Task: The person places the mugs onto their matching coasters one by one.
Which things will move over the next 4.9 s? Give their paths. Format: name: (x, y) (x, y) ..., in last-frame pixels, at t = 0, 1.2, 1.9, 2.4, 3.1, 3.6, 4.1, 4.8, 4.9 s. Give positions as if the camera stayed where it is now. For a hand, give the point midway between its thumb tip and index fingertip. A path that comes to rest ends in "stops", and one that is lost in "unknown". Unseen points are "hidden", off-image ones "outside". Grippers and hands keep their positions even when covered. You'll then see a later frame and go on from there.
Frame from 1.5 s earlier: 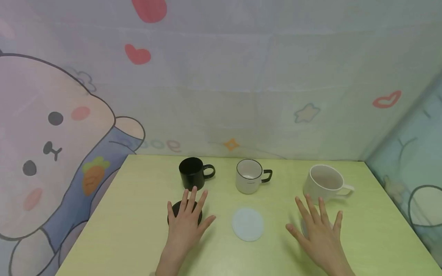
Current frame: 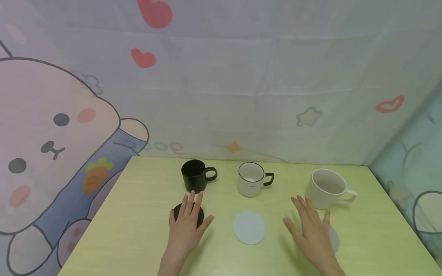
left hand: (207, 200) (194, 203) (191, 208) (187, 211) (185, 213) stops
right hand: (282, 204) (270, 193) (264, 188) (259, 185) (249, 181) (242, 176) (235, 173) (225, 169) (223, 169)

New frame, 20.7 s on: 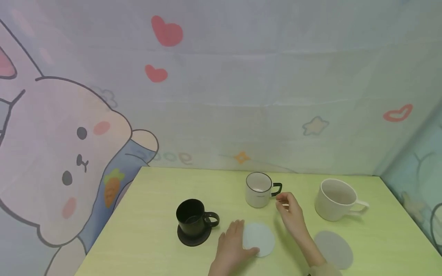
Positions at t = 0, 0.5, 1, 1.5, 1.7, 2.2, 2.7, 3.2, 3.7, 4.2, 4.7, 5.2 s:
right hand: (272, 195) (272, 187) (272, 180) (271, 177) (270, 176) (269, 177) (268, 180) (268, 180) stops

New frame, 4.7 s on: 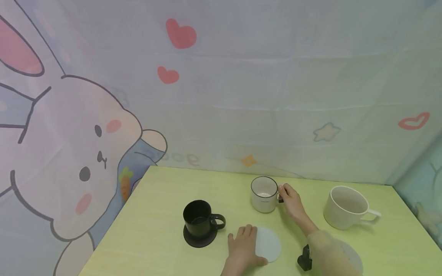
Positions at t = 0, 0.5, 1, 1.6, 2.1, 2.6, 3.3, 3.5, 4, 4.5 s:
white mug with black rim and handle: (264, 194) (264, 195) (265, 195) (266, 199) (268, 204) (268, 211) (271, 218) (272, 221) (273, 226) (270, 231)
right hand: (275, 187) (276, 188) (277, 190) (279, 193) (282, 198) (283, 204) (288, 212) (288, 214) (291, 219) (288, 223)

